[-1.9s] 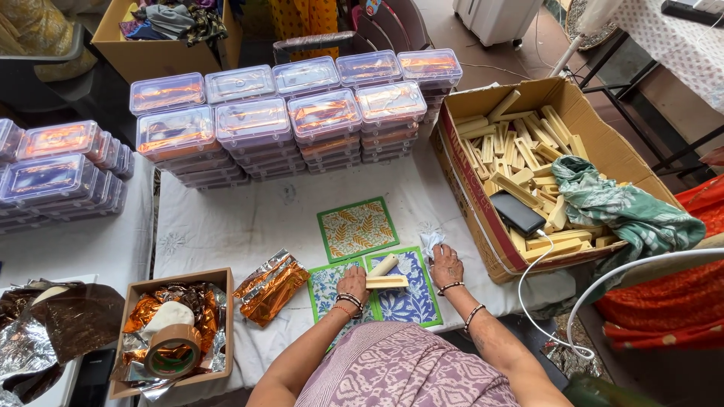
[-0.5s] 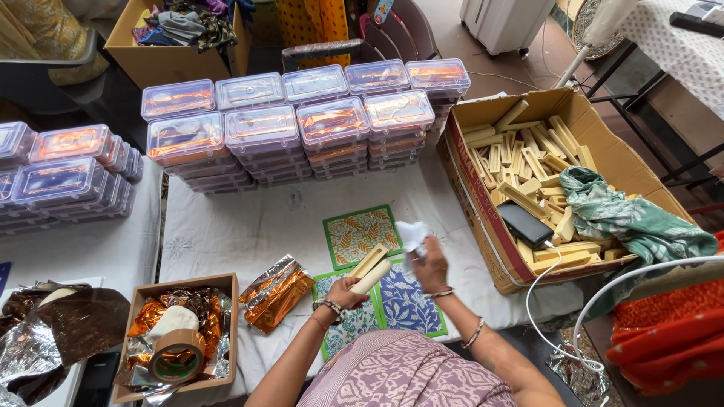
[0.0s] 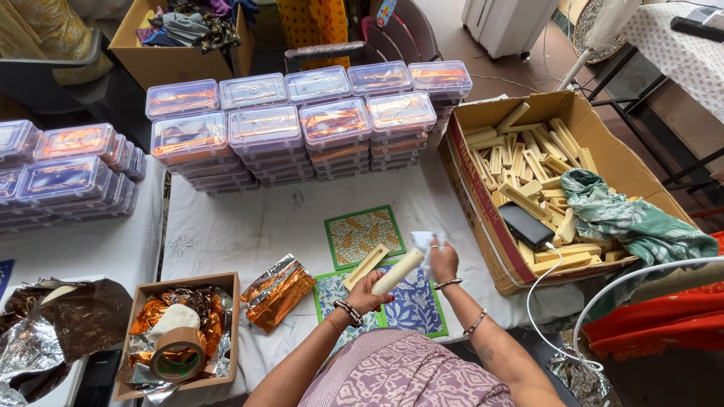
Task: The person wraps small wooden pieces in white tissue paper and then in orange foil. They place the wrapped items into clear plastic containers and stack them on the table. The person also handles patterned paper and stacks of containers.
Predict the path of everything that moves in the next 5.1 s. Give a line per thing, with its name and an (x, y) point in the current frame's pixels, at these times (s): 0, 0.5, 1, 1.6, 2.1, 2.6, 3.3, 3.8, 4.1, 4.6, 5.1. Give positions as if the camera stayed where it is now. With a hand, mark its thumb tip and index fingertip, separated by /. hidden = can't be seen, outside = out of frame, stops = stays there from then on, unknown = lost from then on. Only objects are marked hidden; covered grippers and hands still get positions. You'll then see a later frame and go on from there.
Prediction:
white tissue paper: (425, 243) (395, 266) (407, 252) (404, 247) (435, 253) (412, 242) (435, 246) (447, 257) stops
rounded wooden piece: (398, 271) (379, 237) (386, 277) (387, 274) (373, 275) (379, 267) (388, 251) (384, 233) (382, 241) (376, 285) (368, 281)
slotted wooden piece: (366, 267) (366, 267) (366, 267) (366, 267) (370, 261) (376, 263) (379, 245) (380, 224) (380, 232) (375, 281) hidden
left hand: (396, 299)/(390, 281) (382, 260)/(382, 257) (373, 273)/(374, 269) (374, 274)/(378, 265) (361, 296)/(348, 276) (380, 287)/(369, 281) (384, 276)/(378, 264) (382, 245)/(370, 224) (356, 227)/(355, 233) (370, 301)/(365, 278) (340, 278)/(332, 254)
right hand: (432, 239)/(429, 247) (390, 266)/(388, 257) (408, 266)/(400, 250) (404, 254)/(412, 251) (435, 270)/(440, 257) (410, 253)/(420, 245) (434, 250)/(445, 241) (417, 207)/(408, 197) (393, 248)/(401, 220) (393, 290)/(387, 275) (394, 286)/(390, 271)

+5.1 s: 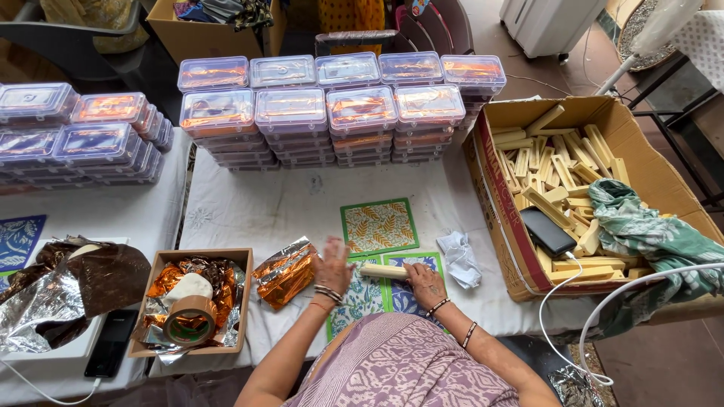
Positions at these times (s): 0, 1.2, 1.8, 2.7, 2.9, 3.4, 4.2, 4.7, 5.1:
rounded wooden piece: (384, 271) (422, 269) (422, 269) (422, 269) (422, 269) (399, 266) (369, 263) (372, 271) (381, 276)
slotted wooden piece: hidden (388, 282) (388, 282) (388, 282) (388, 282) (388, 282) (374, 281) (375, 279) (391, 274)
orange foil sheet: (286, 272) (376, 223) (409, 228) (434, 242) (435, 258) (382, 257) (327, 207) (359, 221) (354, 233)
left hand: (355, 266)/(349, 241) (362, 219)/(364, 213) (361, 231)/(371, 219) (444, 276)/(414, 249) (424, 263)/(405, 251) (377, 259)/(369, 245) (289, 216)/(289, 210) (352, 250)/(358, 249) (356, 275)/(360, 260)
right hand: (408, 280)/(406, 264) (410, 230)/(417, 209) (442, 223)/(440, 218) (438, 245)/(439, 237) (436, 247)/(439, 239) (399, 251)/(399, 247) (381, 285)/(390, 250) (388, 296)/(391, 271) (406, 296)/(404, 276)

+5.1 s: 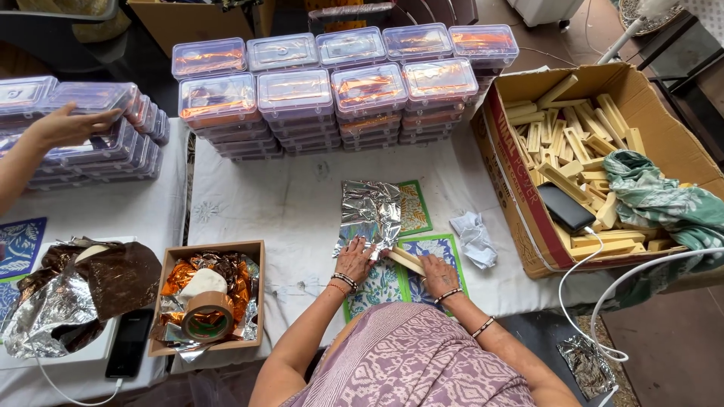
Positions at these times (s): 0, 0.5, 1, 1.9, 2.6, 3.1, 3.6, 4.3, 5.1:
rounded wooden piece: (406, 261) (401, 225) (398, 220) (378, 255) (375, 258) (374, 250) (378, 255) (392, 229) (373, 250)
slotted wooden piece: (408, 257) (405, 221) (403, 213) (382, 242) (383, 240) (380, 245) hidden hidden hidden
orange foil sheet: (369, 218) (383, 225) (381, 231) (381, 221) (381, 221) (381, 221) (381, 221) (376, 222) (373, 220)
left hand: (372, 260)/(374, 245) (399, 281)/(397, 261) (389, 288)/(390, 269) (370, 245)/(372, 243) (382, 250)/(371, 244) (381, 247)/(377, 243) (367, 259)/(352, 242) (368, 273)/(373, 255) (372, 269)/(371, 258)
right hand: (424, 278)/(421, 258) (418, 242)/(414, 226) (421, 226)/(418, 219) (387, 257)/(384, 257) (387, 257)/(385, 255) (381, 269)/(383, 252) (404, 259)/(394, 247) (405, 241)/(405, 222) (395, 256)/(384, 239)

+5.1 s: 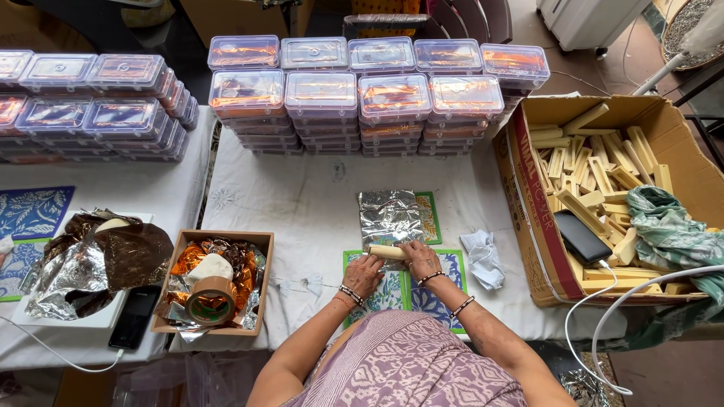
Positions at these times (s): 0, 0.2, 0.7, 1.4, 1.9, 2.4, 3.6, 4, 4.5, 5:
left hand: (382, 273)/(383, 261) (379, 268)/(379, 264) (375, 272)/(375, 271) (378, 269)/(378, 266) (384, 270)/(380, 250) (376, 244)/(374, 243) (380, 254)/(385, 242) (383, 256)/(385, 248) (379, 253)/(383, 242) (377, 255)/(383, 249)

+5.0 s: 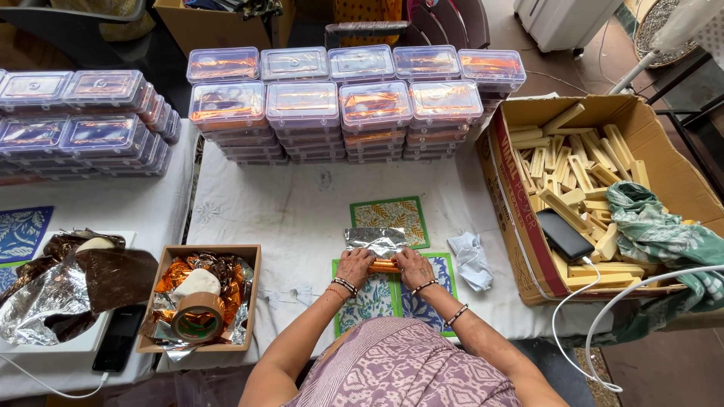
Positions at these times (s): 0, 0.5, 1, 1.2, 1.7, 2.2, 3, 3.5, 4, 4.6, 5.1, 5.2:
orange foil sheet: (377, 248) (377, 250) (378, 259) (378, 258) (380, 262) (382, 262) (383, 262) (392, 213) (375, 224) (375, 236) (368, 236) (365, 236)
left hand: (368, 268)/(373, 261) (370, 272)/(373, 257) (369, 268)/(371, 262) (370, 275)/(371, 260) (366, 270)/(371, 261) (363, 268)/(371, 259) (363, 263)/(375, 247) (368, 227)/(366, 192) (375, 229)/(374, 216) (327, 205)/(327, 197) (379, 239)/(377, 228) (377, 238)/(374, 230)
right hand: (400, 264)/(396, 259) (399, 270)/(391, 258) (397, 267)/(390, 260) (398, 266)/(390, 258) (395, 277)/(391, 260) (392, 273)/(393, 255) (402, 271)/(396, 251) (418, 229)/(402, 226) (402, 242)/(392, 227) (403, 251)/(394, 236) (399, 251)/(389, 236) (394, 256)/(386, 238)

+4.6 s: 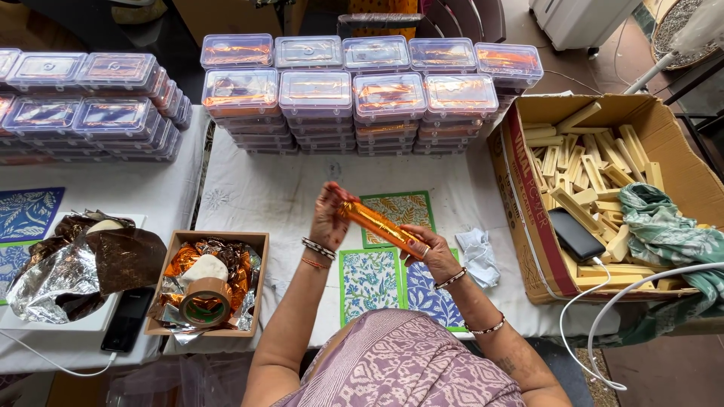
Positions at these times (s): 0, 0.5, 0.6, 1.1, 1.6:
orange foil sheet: (382, 227) (375, 227) (372, 226) (371, 243) (437, 213)
left hand: (336, 194)/(336, 186) (386, 230)/(385, 218) (384, 228)/(381, 221) (353, 213)/(351, 214) (350, 241)/(347, 235)
right hand: (409, 244)/(401, 228) (405, 243)/(396, 227) (401, 248)/(393, 230) (394, 266)/(391, 244) (446, 236)/(447, 220)

